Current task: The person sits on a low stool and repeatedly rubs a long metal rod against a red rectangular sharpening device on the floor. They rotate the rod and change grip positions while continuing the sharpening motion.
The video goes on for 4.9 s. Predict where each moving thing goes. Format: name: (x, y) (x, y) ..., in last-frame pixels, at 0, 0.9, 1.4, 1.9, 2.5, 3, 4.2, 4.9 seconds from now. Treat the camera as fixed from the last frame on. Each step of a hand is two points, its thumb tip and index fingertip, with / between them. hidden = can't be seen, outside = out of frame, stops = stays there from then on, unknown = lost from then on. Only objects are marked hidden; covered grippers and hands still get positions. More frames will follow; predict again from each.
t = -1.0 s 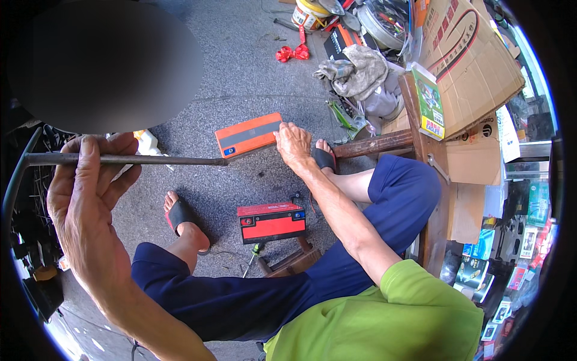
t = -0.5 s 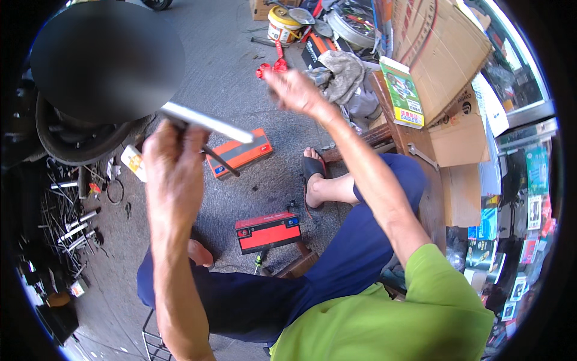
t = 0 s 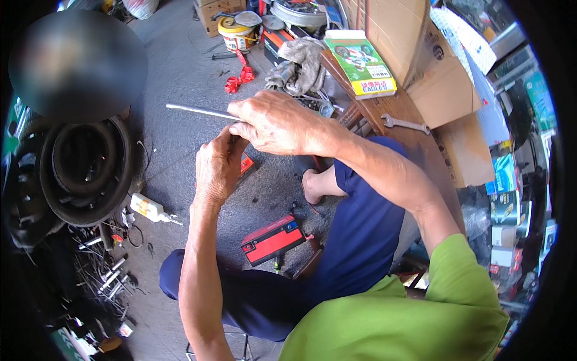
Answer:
metal T-handle socket wrench: (234, 129) (233, 134) (222, 140) (211, 138) (229, 139) (222, 142) (214, 139) (206, 152)
left hand: (241, 138)/(238, 140) (239, 142)/(235, 145) (240, 144)/(239, 146) (221, 138)/(222, 137) (234, 141)/(234, 137) (232, 145)/(233, 143) (228, 145)/(229, 146) (238, 153)/(229, 140)
right hand: (235, 129)/(242, 121) (234, 129)/(238, 122) (235, 135)/(233, 131) (207, 111)/(219, 103) (240, 135)/(236, 125) (218, 132)/(229, 125) (222, 132)/(220, 120) (223, 141)/(224, 135)

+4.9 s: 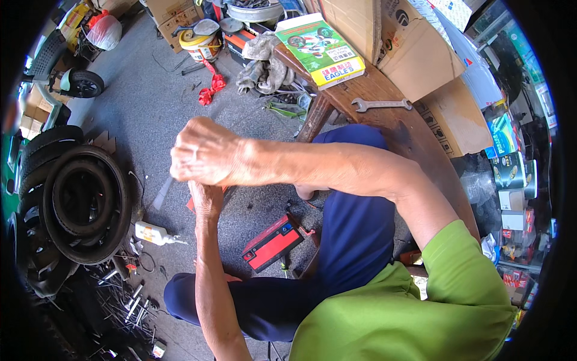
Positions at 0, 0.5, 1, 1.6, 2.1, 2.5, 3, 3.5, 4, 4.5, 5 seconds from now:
metal T-handle socket wrench: (185, 176) (186, 172) (69, 255) (118, 240) (149, 230) (168, 224) (214, 198) (195, 123) (177, 185) (192, 178) (191, 192)
orange and black battery with grey stripe: (212, 193) (212, 193) (212, 193) (212, 193) (212, 193) (215, 187) (212, 154) (208, 75) (222, 66) (223, 67) (228, 65)
left hand: (219, 167)/(208, 156) (211, 178)/(193, 165) (129, 250)/(131, 242) (183, 218)/(190, 216) (178, 225)/(187, 223) (175, 237)/(185, 235) (206, 179)/(213, 174) (184, 110)/(192, 111) (177, 172)/(185, 172) (190, 167)/(201, 169) (193, 185)/(206, 188)
right hand: (195, 164)/(194, 158) (174, 179)/(179, 173) (195, 102)/(201, 91) (234, 97)/(233, 93) (199, 196)/(183, 177) (219, 201)/(204, 193) (221, 153)/(202, 150) (223, 80)/(215, 62) (231, 78)/(236, 59) (233, 83)/(232, 73) (247, 82)/(240, 73)

